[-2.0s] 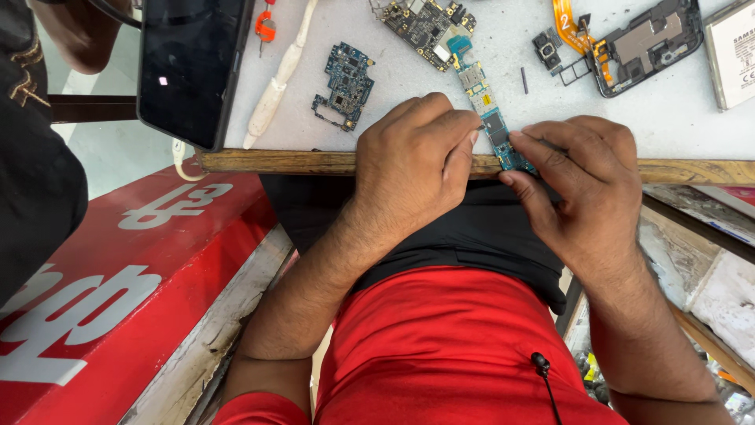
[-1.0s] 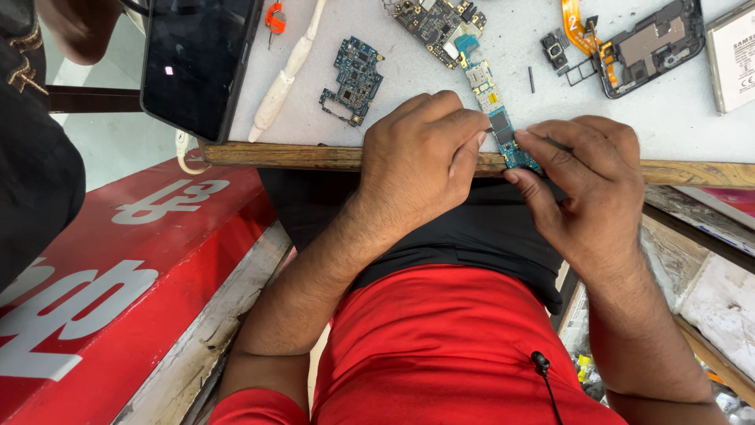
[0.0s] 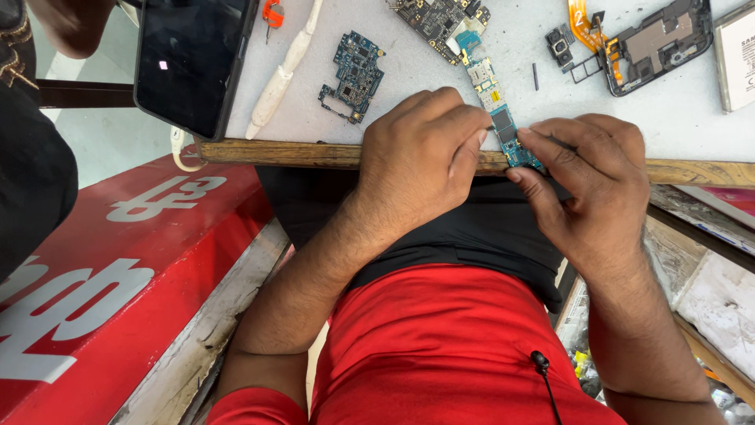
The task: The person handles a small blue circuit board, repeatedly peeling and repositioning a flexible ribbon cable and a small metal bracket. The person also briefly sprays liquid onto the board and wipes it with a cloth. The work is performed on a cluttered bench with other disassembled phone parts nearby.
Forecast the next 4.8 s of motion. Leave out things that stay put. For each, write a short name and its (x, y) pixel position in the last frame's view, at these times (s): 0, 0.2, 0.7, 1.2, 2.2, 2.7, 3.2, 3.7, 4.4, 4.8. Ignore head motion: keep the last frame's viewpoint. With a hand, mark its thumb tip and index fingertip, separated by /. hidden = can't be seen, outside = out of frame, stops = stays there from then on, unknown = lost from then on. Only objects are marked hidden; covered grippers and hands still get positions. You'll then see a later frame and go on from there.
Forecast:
long narrow blue circuit board: (497, 109) (499, 114) (497, 108) (495, 108) (529, 131) (561, 154) (543, 160) (554, 161) (565, 168) (611, 221)
thin flat metal blade: (488, 128) hidden hidden hidden hidden (451, 168) (484, 199) (474, 185) (503, 199) (560, 291)
left hand: (478, 131)/(479, 121) (473, 134)/(494, 103) (465, 151)/(489, 123) (471, 163)/(492, 138) (499, 164)/(490, 165) (482, 152)/(477, 142) (531, 188)/(517, 180) (523, 174)/(533, 170) (539, 206)/(538, 186) (596, 285)/(602, 264)
right hand: (507, 170)/(523, 133) (508, 173)/(523, 134) (506, 172)/(521, 133) (507, 170)/(521, 134) (511, 184)/(531, 139) (543, 211)/(554, 160) (525, 212)/(539, 162) (538, 220)/(549, 163) (540, 221)/(552, 164) (588, 285)/(596, 212)

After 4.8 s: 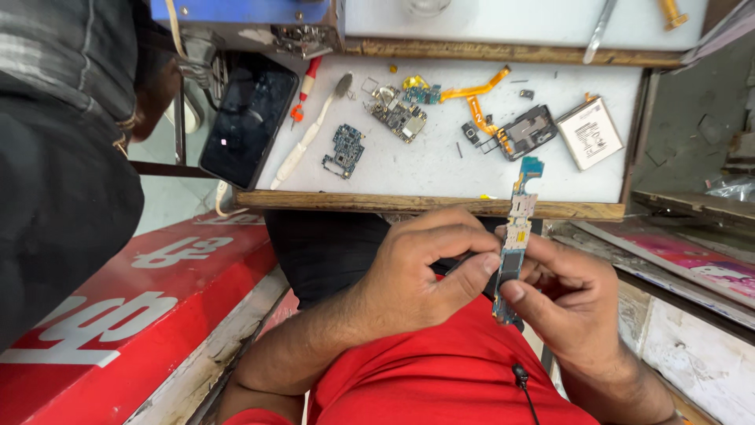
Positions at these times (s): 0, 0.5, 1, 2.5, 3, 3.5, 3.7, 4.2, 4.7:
long narrow blue circuit board: (517, 240) (515, 244) (504, 150) (457, 145) (470, 149) (468, 144) (463, 158) (516, 165) (513, 158)
thin flat metal blade: (462, 259) (469, 266) (395, 162) stops
white toothbrush: (311, 132) (311, 132) (311, 132) hidden (372, 30) (404, 221) (412, 204) (434, 227) (458, 201)
left hand: (491, 263)/(494, 251) (491, 268)/(496, 254) (370, 145)/(364, 122) unknown
right hand: (509, 286)/(507, 235) (510, 290)/(507, 235) (486, 169)/(481, 156) (452, 169)/(437, 130) (457, 161)/(448, 134) (458, 157)/(449, 132) (463, 167)/(450, 140) (554, 121)/(519, 143) (555, 123)/(511, 117)

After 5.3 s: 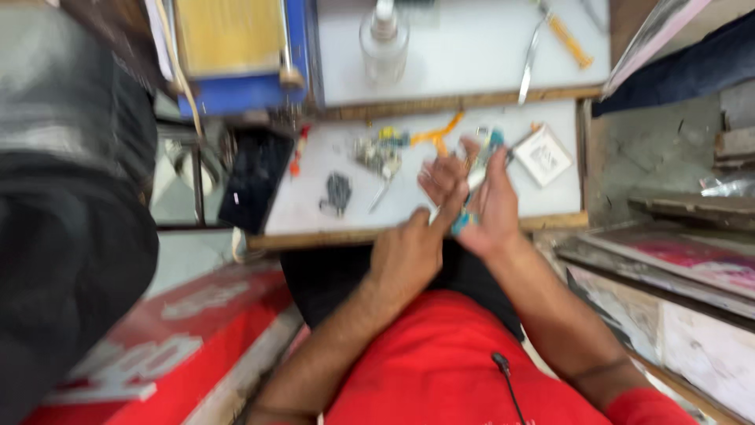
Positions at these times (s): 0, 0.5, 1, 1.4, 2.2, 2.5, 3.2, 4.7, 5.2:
long narrow blue circuit board: (477, 177) (482, 169) (508, 162) (523, 171) (533, 168) (536, 173) (537, 178) (510, 177) (491, 188)
white toothbrush: (448, 212) (454, 200) (468, 199) (459, 231) (467, 226) (474, 240) (460, 223) (456, 225) (469, 214)
left hand: (435, 237)/(464, 189) (431, 243)/(458, 198) (442, 245)/(469, 202) (443, 248)/(475, 212) (457, 250)/(488, 217) (461, 254)/(494, 218) (459, 249)/(492, 214) (446, 239)/(483, 203) (437, 242)/(475, 206)
right hand: (517, 144)/(476, 134) (522, 137)/(483, 129) (551, 132)/(512, 118) (574, 146)/(532, 130) (589, 147)/(545, 134) (593, 147)/(548, 132) (595, 153)/(548, 143) (544, 154)/(500, 143) (528, 156)/(481, 139)

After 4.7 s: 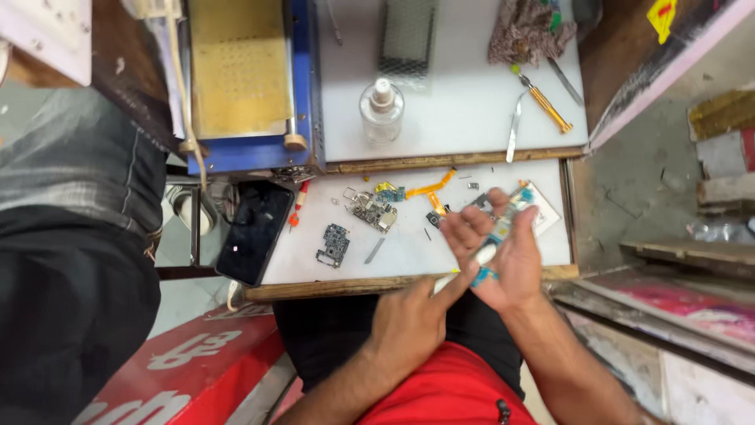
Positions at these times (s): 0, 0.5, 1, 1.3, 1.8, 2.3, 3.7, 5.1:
long narrow blue circuit board: (501, 230) (483, 240) (488, 232) (484, 233) (496, 231) (476, 243) (429, 256) (425, 255)
white toothbrush: (451, 277) (464, 265) (436, 282) (434, 276) (436, 288) (315, 217) (305, 228) (305, 228)
left hand: (441, 291)/(476, 258) (433, 293)/(469, 259) (434, 294)/(461, 259) (431, 295)/(458, 260) (424, 300)/(448, 268) (346, 242)/(343, 217) (390, 263)/(388, 242) (381, 258)/(373, 248)
right hand: (532, 209)/(490, 198) (517, 211)/(472, 193) (516, 208)/(477, 195) (514, 207)/(478, 196) (527, 204)/(490, 195) (504, 214)/(477, 211) (439, 266)/(444, 251) (466, 250)/(462, 241)

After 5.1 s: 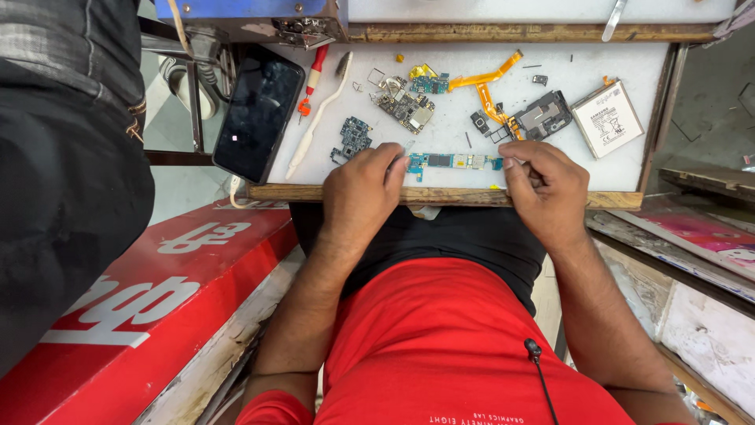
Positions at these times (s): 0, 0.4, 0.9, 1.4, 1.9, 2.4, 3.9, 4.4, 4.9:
long narrow blue circuit board: (458, 162) (454, 163) (530, 138) (482, 128) (473, 127) (474, 132) (473, 122) (477, 118) (482, 121)
thin flat metal blade: (408, 146) (408, 146) (406, 153) (436, 156) (445, 161) (450, 160) (455, 154) (456, 157) (451, 161)
left hand: (405, 160)/(396, 148) (383, 154)/(375, 133) (402, 158)/(397, 152) (438, 164)/(435, 146) (448, 162)/(447, 152) (452, 164)/(449, 154) (458, 154)/(455, 155) (459, 156)/(455, 155) (460, 163)/(454, 154)
right hand: (508, 160)/(506, 149) (482, 174)/(486, 154) (510, 169)/(509, 165) (473, 160)/(470, 132) (475, 157)/(470, 115) (472, 170)/(476, 132) (476, 152)/(477, 121) (476, 152)/(476, 118) (480, 155)/(477, 125)

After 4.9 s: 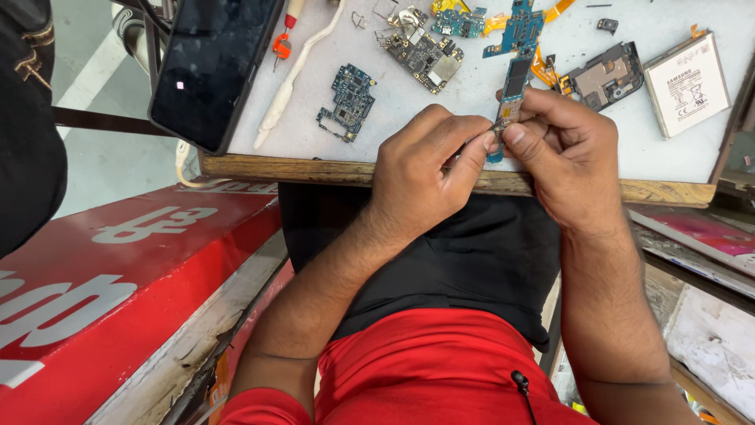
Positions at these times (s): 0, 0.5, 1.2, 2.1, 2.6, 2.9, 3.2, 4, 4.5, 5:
long narrow blue circuit board: (514, 86) (512, 99) (515, 107) (572, 103) (544, 112) (561, 143) (565, 141) (566, 129) (573, 130) (566, 114)
thin flat metal blade: (486, 131) (491, 137) (491, 141) (469, 132) (470, 133) (499, 162) hidden hidden hidden hidden
left hand: (487, 138)/(482, 125) (486, 145)/(481, 141) (486, 149)/(484, 155) (466, 141)/(465, 123) (460, 140)/(463, 130) (493, 174)/(496, 151) (498, 172)/(498, 152) (493, 173)/(509, 152) (494, 175)/(520, 153) (494, 162)/(503, 138)
right hand: (509, 131)/(506, 93) (510, 138)/(511, 106) (508, 150)/(514, 118) (546, 155)/(534, 135) (527, 159)/(522, 128) (524, 164)/(530, 149) (525, 166)/(532, 146) (531, 167)/(535, 148) (535, 171)/(540, 157) (536, 153)/(536, 136)

